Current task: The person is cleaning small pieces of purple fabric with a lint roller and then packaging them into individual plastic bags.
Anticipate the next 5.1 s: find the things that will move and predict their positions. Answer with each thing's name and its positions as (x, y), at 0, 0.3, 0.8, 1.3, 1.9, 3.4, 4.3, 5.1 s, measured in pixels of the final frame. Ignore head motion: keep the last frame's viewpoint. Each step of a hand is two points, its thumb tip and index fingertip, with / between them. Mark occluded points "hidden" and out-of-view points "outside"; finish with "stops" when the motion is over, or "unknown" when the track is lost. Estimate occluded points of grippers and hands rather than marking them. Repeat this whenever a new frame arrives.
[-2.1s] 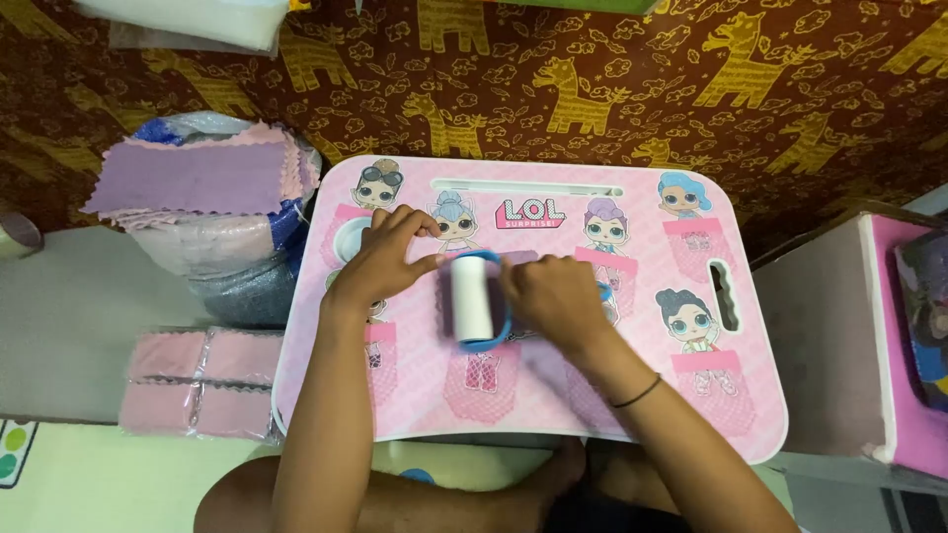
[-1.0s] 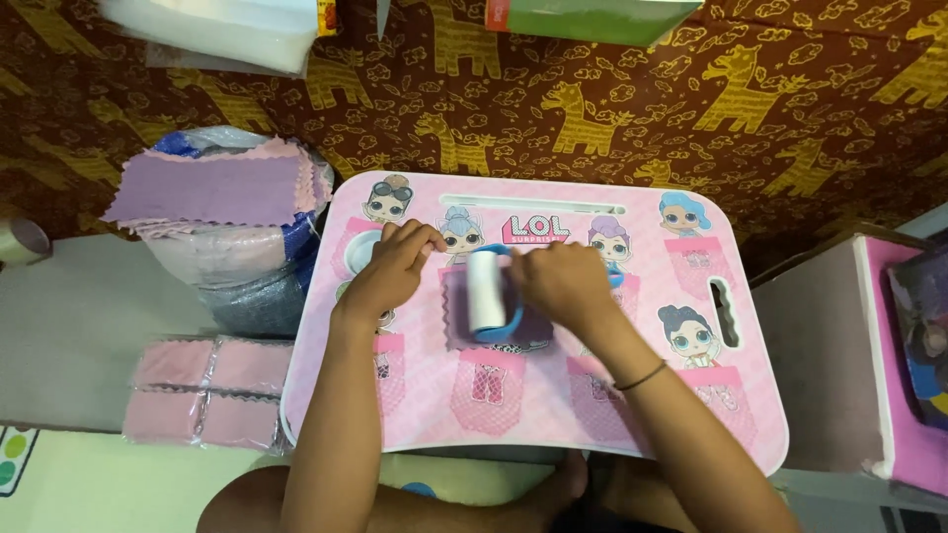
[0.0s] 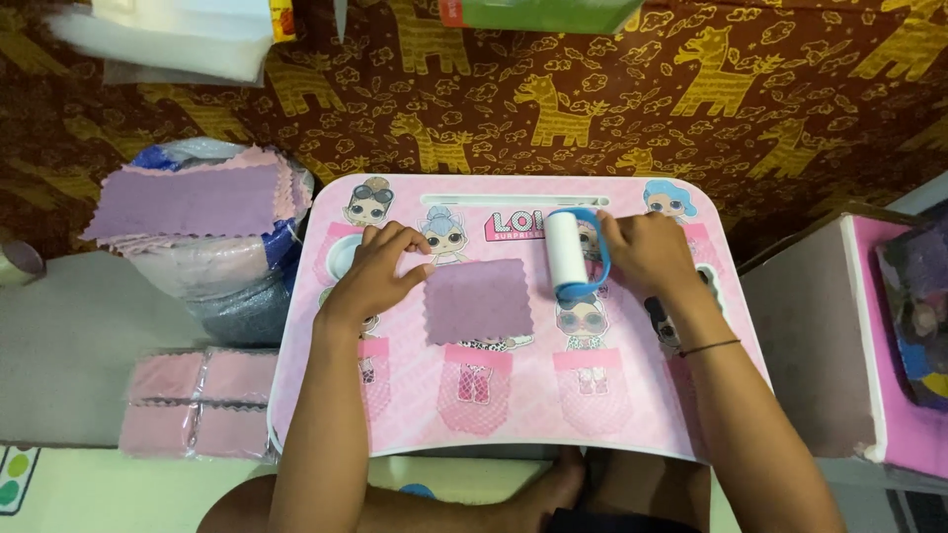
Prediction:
blue-handled lint roller: (594, 252) (605, 244) (605, 239) (605, 239) (605, 239) (605, 239) (605, 239) (479, 270)
small purple cloth with zigzag edges: (477, 302) (477, 302) (477, 302) (470, 303) (462, 252) (463, 284) stops
left hand: (426, 273)/(427, 258) (425, 270)/(429, 257) (424, 263)/(419, 258) (421, 243)/(409, 255) (446, 256)/(433, 261) (437, 270)/(447, 265) (446, 309)/(445, 279) (441, 308)/(427, 278)
right hand: (600, 220)/(621, 265) (614, 207)/(632, 256) (498, 257)/(490, 234) (489, 287)/(490, 276) (482, 248)/(487, 232) (496, 274)/(474, 281) (576, 214)/(582, 206) (485, 234)/(512, 271)

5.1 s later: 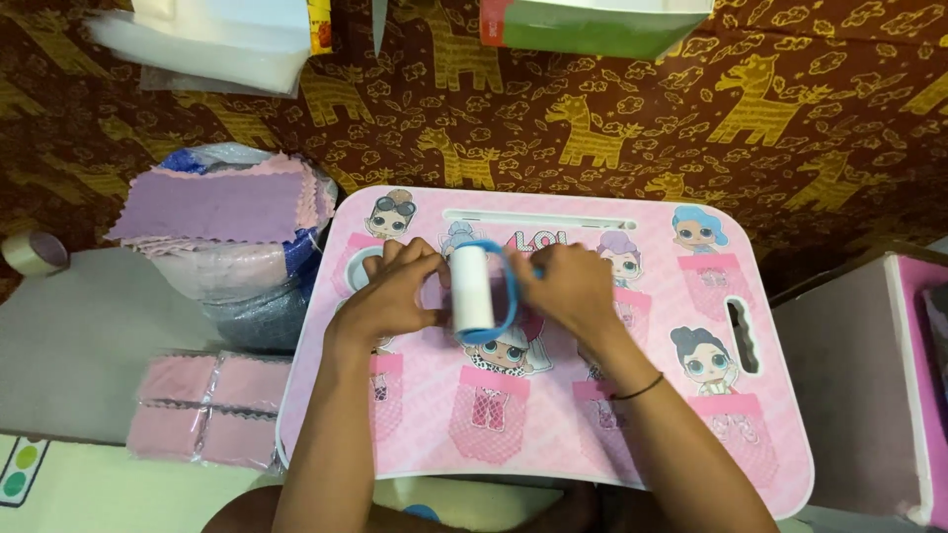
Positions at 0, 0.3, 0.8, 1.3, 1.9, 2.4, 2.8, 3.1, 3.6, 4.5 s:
blue-handled lint roller: (501, 289) (498, 292) (565, 287) (526, 296) (496, 298) (558, 293) (564, 291) (550, 285) (474, 294) (605, 258)
left hand: (459, 326)/(446, 293) (448, 327)/(442, 292) (453, 328)/(441, 294) (430, 318)/(432, 288) (438, 296)/(435, 282) (449, 314)/(441, 283) (444, 314)/(441, 283) (442, 313)/(440, 283) (413, 260)/(428, 253) (444, 297)/(443, 283)
right hand: (509, 253)/(533, 291) (509, 258)/(526, 280) (569, 251)/(586, 273) (530, 264)/(552, 281) (507, 263)/(527, 280) (565, 254)/(578, 272) (565, 256)/(586, 272) (559, 252)/(580, 269) (487, 257)/(507, 286) (619, 230)/(633, 274)

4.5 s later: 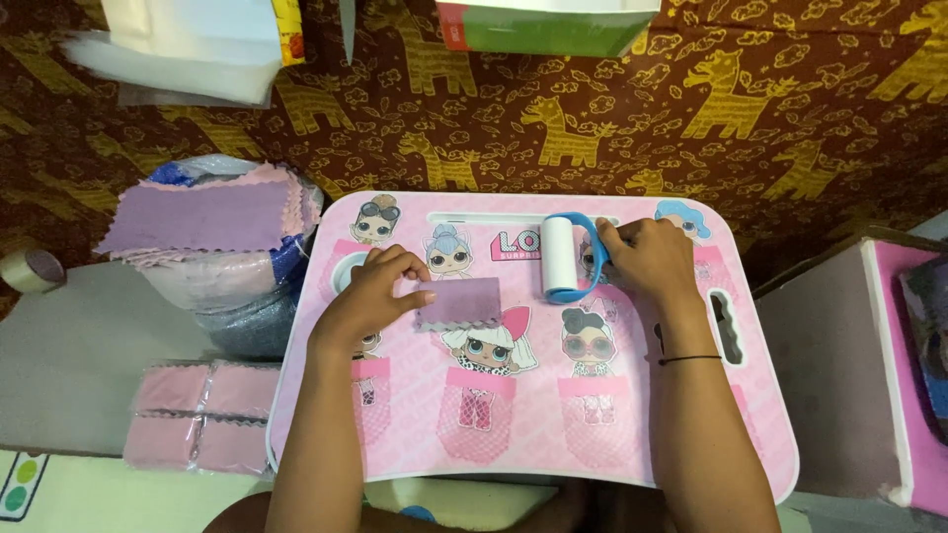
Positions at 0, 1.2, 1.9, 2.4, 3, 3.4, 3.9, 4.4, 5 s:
blue-handled lint roller: (587, 255) (593, 247) (593, 247) (595, 250) (503, 288) (509, 287) (547, 274) (539, 243) outside
small purple cloth with zigzag edges: (459, 303) (478, 299) (489, 303) (493, 309) stops
left hand: (429, 298)/(428, 285) (456, 308)/(462, 271) (428, 252)/(446, 254) (448, 286)/(448, 280) (441, 286)/(434, 279) (441, 290)/(425, 275) (444, 292)/(426, 275) stops
right hand: (600, 226)/(616, 269) (492, 293)/(478, 261) (523, 310)/(483, 308) (622, 221)/(633, 239) (515, 247)/(539, 277) (516, 249)/(533, 272) (559, 241)/(575, 268) (577, 282)/(564, 258) (523, 57)/(581, 41)

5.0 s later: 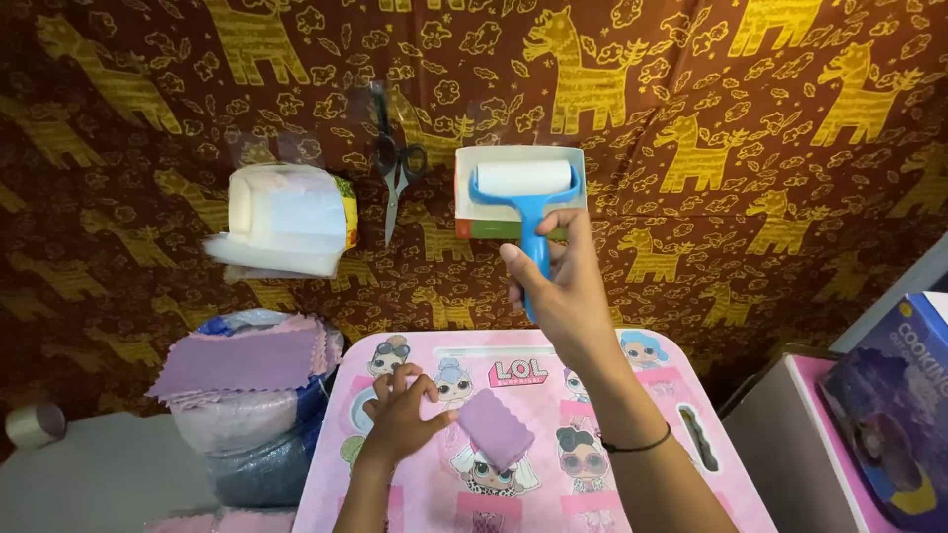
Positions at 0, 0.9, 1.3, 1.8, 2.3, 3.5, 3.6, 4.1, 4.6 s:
blue-handled lint roller: (529, 206) (523, 232) stops
small purple cloth with zigzag edges: (495, 428) (495, 428) (488, 431) (506, 418) (511, 427) (533, 404) (541, 402) (525, 416) (528, 393)
small clear plastic bag: hidden hidden hidden hidden hidden (404, 370) (472, 432) (465, 460) (476, 404)
left hand: (454, 415)/(431, 407) (451, 421)/(434, 408) (454, 415)/(433, 409) (446, 400)/(432, 405) (324, 309)/(331, 307) (407, 440)/(411, 445) (437, 473)/(439, 480) (448, 497)/(460, 481) (466, 416)/(448, 408)
right hand: (509, 247)/(541, 238) (525, 381)/(519, 376) (480, 438)/(501, 401) (500, 417)/(495, 386) (499, 416)/(488, 389) (531, 391)/(519, 396) (542, 386)/(527, 396) (524, 413)/(506, 407) (518, 398)/(504, 353)

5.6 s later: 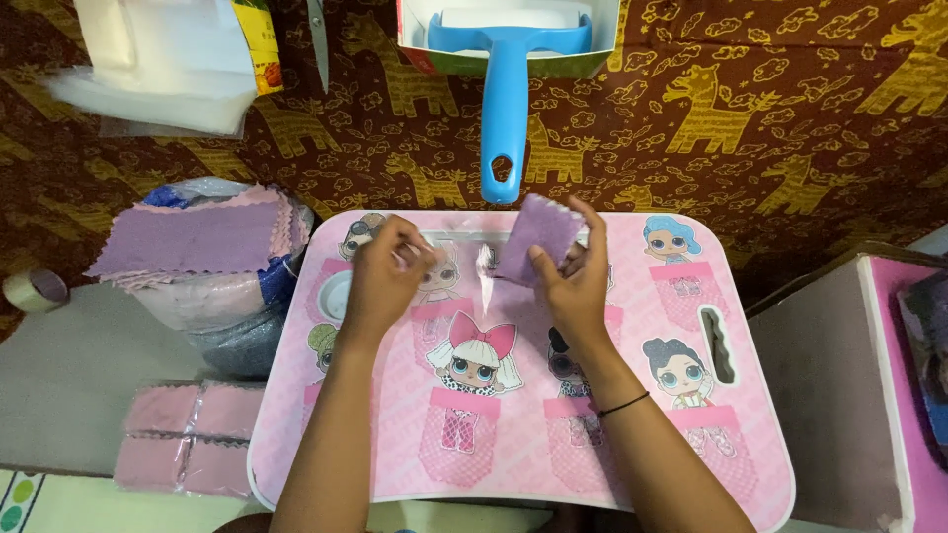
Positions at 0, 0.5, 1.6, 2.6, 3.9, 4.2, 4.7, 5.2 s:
small purple cloth with zigzag edges: (539, 241) (557, 240) (523, 267) (529, 257) (515, 283) (506, 287) (506, 295) (500, 285)
small clear plastic bag: (464, 264) (459, 254) (476, 284) (493, 300) (472, 322) (476, 319) (477, 323) (487, 301)
left hand: (440, 257)/(423, 246) (442, 256)/(420, 241) (460, 300)/(459, 256) (471, 302)/(463, 276) (481, 286)/(484, 278) (475, 279)/(479, 275) (486, 292)/(487, 275) (500, 299)/(497, 272)
right hand: (536, 253)/(576, 203) (555, 249)/(585, 218) (525, 272)/(534, 243) (524, 264)/(542, 249) (529, 273)/(516, 265) (513, 280)/(509, 272) (501, 284)/(499, 272) (519, 266)/(524, 246)

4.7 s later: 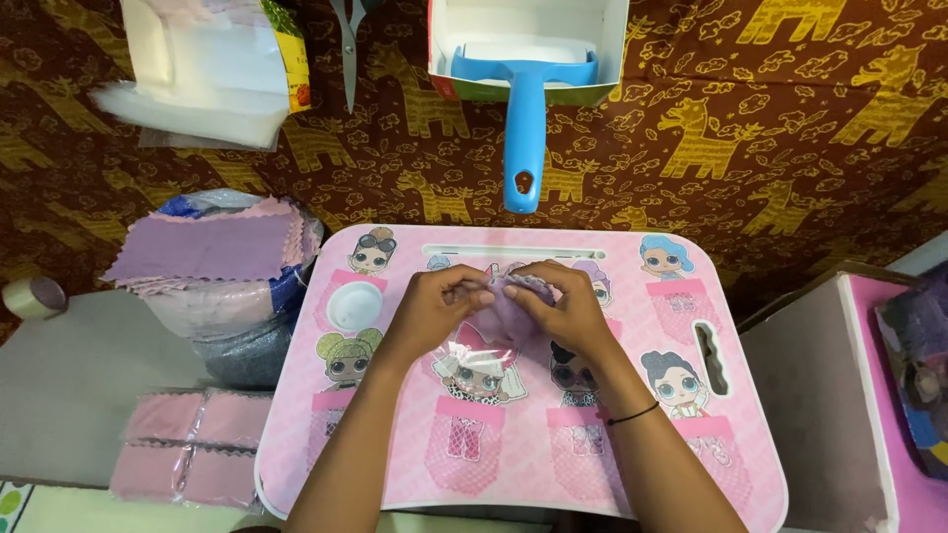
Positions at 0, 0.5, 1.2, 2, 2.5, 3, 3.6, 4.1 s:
small purple cloth with zigzag edges: (511, 302) (506, 292) (497, 305) (485, 324) (481, 307) (488, 308) (502, 301) (499, 291)
small clear plastic bag: (483, 329) (493, 307) (495, 306) (486, 307) (483, 297) (487, 289) (502, 295) (499, 291)
left hand: (493, 299)/(493, 284) (506, 305)/(503, 281) (499, 304)/(493, 277) (492, 289)/(483, 266) (477, 270)/(467, 253) (468, 273)/(479, 258) (450, 265)/(478, 253) (459, 287)/(463, 249)
right hand: (507, 292)/(504, 280) (524, 275)/(529, 256) (499, 304)/(494, 267) (513, 283)/(516, 245) (498, 294)/(496, 286) (518, 270)/(515, 262) (544, 285)/(530, 283) (553, 262)/(536, 234)

